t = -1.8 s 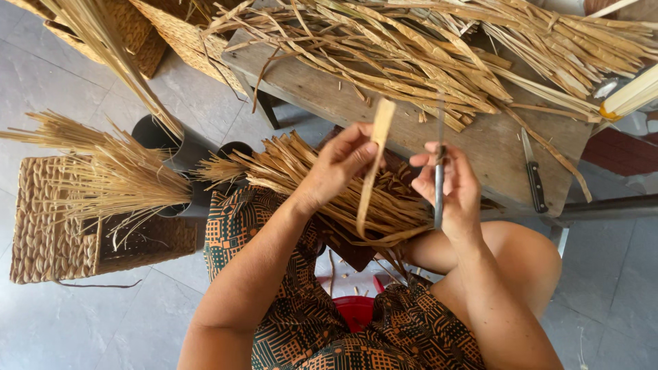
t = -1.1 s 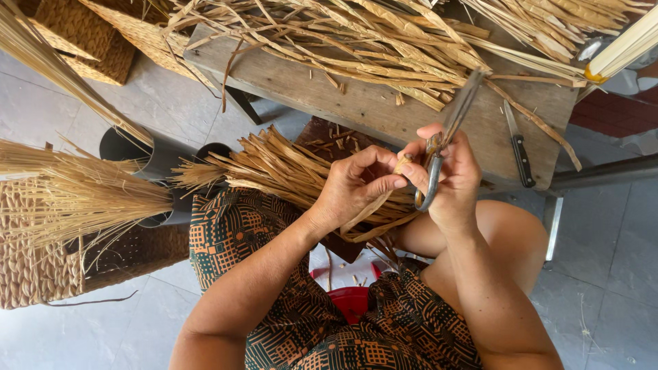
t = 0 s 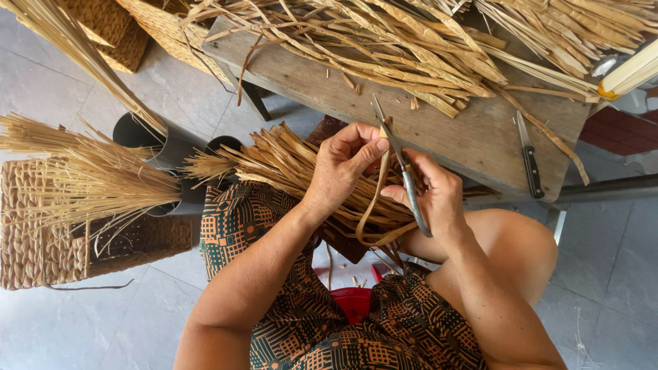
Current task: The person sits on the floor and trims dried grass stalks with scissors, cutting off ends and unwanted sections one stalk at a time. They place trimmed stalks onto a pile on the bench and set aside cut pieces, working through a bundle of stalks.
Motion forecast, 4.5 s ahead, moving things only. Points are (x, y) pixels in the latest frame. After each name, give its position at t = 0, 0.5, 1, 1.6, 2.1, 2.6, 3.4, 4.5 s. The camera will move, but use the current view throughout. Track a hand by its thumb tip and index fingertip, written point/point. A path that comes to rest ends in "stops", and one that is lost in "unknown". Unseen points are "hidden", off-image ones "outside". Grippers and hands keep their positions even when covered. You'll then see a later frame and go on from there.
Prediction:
large metal scissors: (402, 166) (405, 162) (349, 187) (341, 227) (403, 185) (402, 169) (492, 137) (350, 166)
dried grass stalk: (372, 200) (369, 201) (328, 152) (304, 267) (308, 221) (284, 229) (401, 185) hidden
left hand: (381, 143)/(383, 144) (373, 139)/(378, 142) (267, 94)/(280, 94) (327, 135)/(340, 139) (345, 132)/(362, 130) (343, 155)/(356, 163) (397, 200)/(407, 157) (289, 86)/(287, 74)
right hand: (382, 191)/(401, 151) (375, 193)/(390, 159) (336, 211)/(343, 180) (355, 209)/(350, 199) (378, 200)/(392, 163) (389, 185)/(390, 170) (446, 158)/(460, 134) (349, 180)/(355, 159)

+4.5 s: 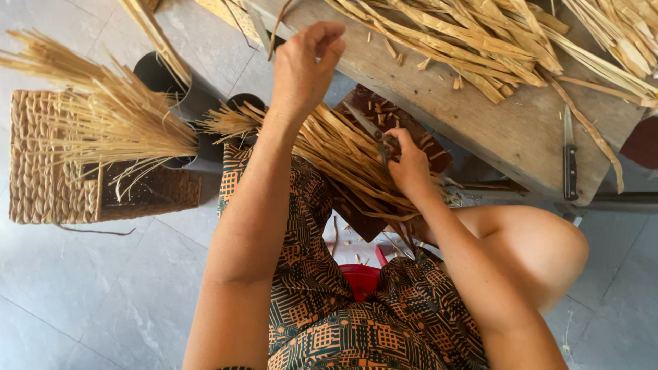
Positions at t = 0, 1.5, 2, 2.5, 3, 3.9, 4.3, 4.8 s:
large metal scissors: (382, 142) (537, 119) (523, 121) (458, 140) (464, 134) (381, 189) (391, 195) (436, 150)
dried grass stalk: hidden (466, 132) (462, 112) (436, 98) (425, 97) (338, 254) (339, 174) (294, 188)
left hand: (340, 42)/(338, 28) (456, 144)/(460, 131) (457, 128)/(452, 106) (428, 107)/(428, 94) (422, 108)/(419, 93) (407, 109)/(422, 121) (398, 92)/(411, 87) (360, 117)/(364, 121)
right hand: (379, 157)/(390, 135) (481, 136)/(519, 104) (476, 143)/(508, 105) (434, 166)/(451, 128) (436, 154)/(449, 130) (392, 181)/(392, 167) (387, 190)/(385, 170) (423, 155)/(415, 144)

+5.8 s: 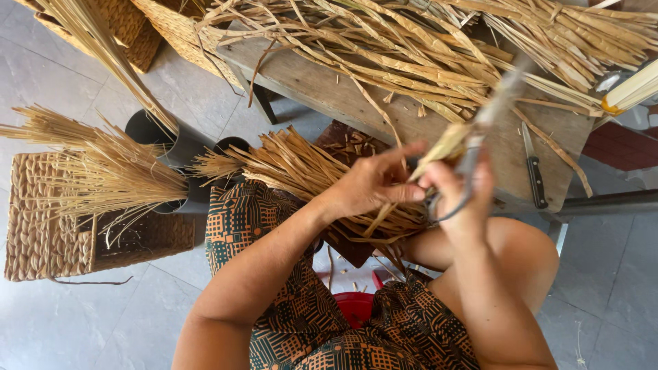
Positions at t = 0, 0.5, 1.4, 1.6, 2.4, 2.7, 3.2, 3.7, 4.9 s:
large metal scissors: (475, 139) (630, 172) (365, 165) (380, 150) (375, 194) (343, 226) (409, 160) (407, 170) (356, 210)
dried grass stalk: (391, 206) (462, 107) hidden hidden hidden hidden hidden hidden hidden
dried grass stalk: hidden hidden hidden (325, 153) (362, 177) (328, 170) (354, 149) (362, 161) (321, 278)
left hand: (418, 197)/(423, 152) (288, 66)/(290, 42) (290, 83)/(292, 69) (300, 89)/(301, 80) (367, 127)/(372, 128) (326, 91)/(336, 78) (355, 122)/(358, 120) (370, 138)/(366, 145) (343, 132)/(353, 138)
right hand: (430, 161)/(453, 128) outside (364, 179)/(370, 159) (377, 167)/(388, 148) (368, 211)/(371, 182) (352, 242)/(342, 217) (394, 189)/(403, 151) (393, 194)/(395, 170) (366, 207)/(363, 188)

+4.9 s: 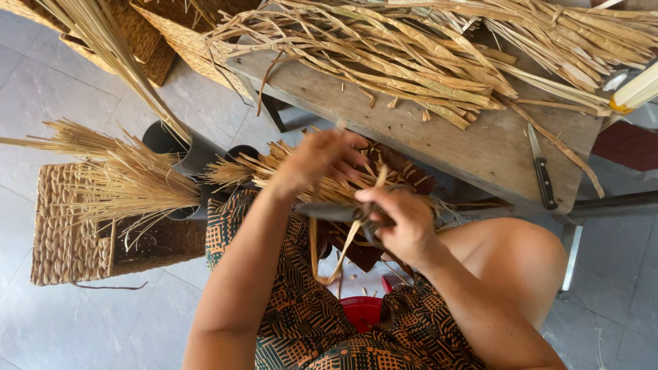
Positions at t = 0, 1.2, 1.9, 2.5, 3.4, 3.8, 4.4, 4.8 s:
large metal scissors: (360, 213) (400, 176) (414, 163) (406, 171) (491, 142) (619, 153) (475, 148) (364, 167)
dried grass stalk: (327, 280) (368, 273) (357, 151) (351, 153) (420, 170) (461, 127) (413, 71) (413, 71)
left hand: (347, 137)/(357, 143) (375, 173)/(379, 182) (360, 162)/(353, 158) (349, 168)/(343, 158) (391, 190)/(405, 166) (315, 119)/(316, 111) (283, 81)/(233, 49) (310, 101)/(301, 86)
right hand: (370, 210)/(366, 191) (395, 189)/(408, 162) (402, 184)/(408, 156) (395, 192)/(396, 167) (455, 163)/(472, 141) (586, 143)/(623, 133) (462, 130)/(481, 126) (366, 173)/(372, 157)

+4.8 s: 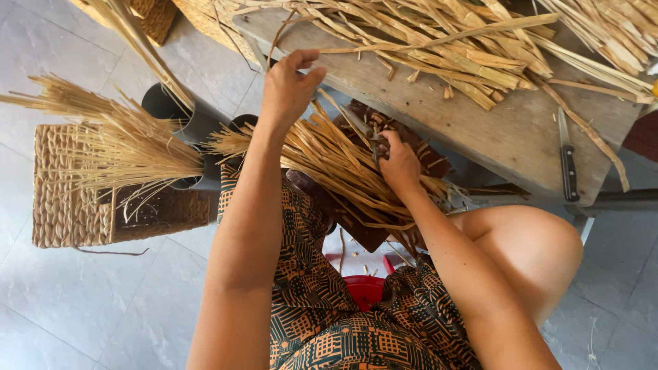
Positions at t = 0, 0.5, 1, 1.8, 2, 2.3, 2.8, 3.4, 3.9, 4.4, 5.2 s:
large metal scissors: (374, 144) (382, 137) (371, 150) (414, 121) (406, 143) (368, 181) (438, 141) (434, 149) (425, 133) (410, 144) (375, 190)
pair of dried grass stalks: hidden hidden hidden (364, 139) (393, 144) (359, 137) (343, 121) (371, 132) (349, 146) (258, 106) (365, 210)
left hand: (323, 69)/(314, 51) (330, 78)/(323, 64) (343, 85)/(335, 71) (365, 115)/(351, 140) (378, 111)/(385, 143) (358, 89)/(364, 78) (359, 87)/(381, 95) (389, 122)/(393, 143) (359, 81)/(379, 100) (168, 40)/(196, 44) (388, 122)/(415, 122)
right hand: (376, 150)/(383, 134) (383, 150)/(389, 132) (380, 166)/(378, 147) (406, 144)/(418, 119) (400, 163)/(411, 136) (371, 195)/(371, 171) (414, 175)/(430, 132) (416, 173)/(421, 150) (389, 171)/(405, 136) (411, 163)/(419, 135) (390, 193)/(383, 169)

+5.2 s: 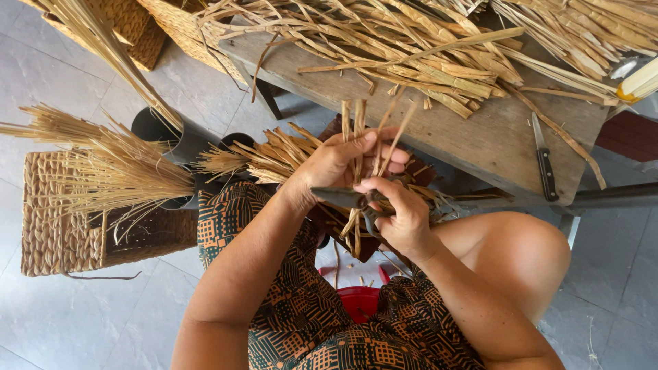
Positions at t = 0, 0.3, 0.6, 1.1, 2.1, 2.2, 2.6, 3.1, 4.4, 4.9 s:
large metal scissors: (362, 201) (391, 181) (402, 163) (408, 160) (652, 134) (643, 127) (535, 93) (366, 150) (371, 167) (413, 143)
pair of dried grass stalks: (354, 221) (338, 190) (318, 178) (326, 154) (473, 116) (471, 93) (400, 61) hidden hidden hidden
small bunch of dried grass stalks: hidden hidden hidden hidden hidden hidden hidden hidden (334, 105) (356, 116)
left hand: (370, 135)/(397, 134) (357, 122)/(374, 123) (349, 124)/(365, 129) (346, 153)/(342, 164) (327, 124)/(338, 107) (309, 78)/(316, 63) (289, 13)/outside (271, 48)/(277, 54) (325, 69)/(336, 65) (364, 108)/(366, 118)
right hand: (377, 204)/(368, 180) (374, 187)/(389, 162) (385, 185)/(394, 154) (393, 175)/(397, 160) (608, 121)/(642, 115) (606, 109)/(640, 104) (522, 71)/(545, 67) (369, 164)/(368, 143) (372, 189)/(376, 157) (397, 170)/(402, 139)

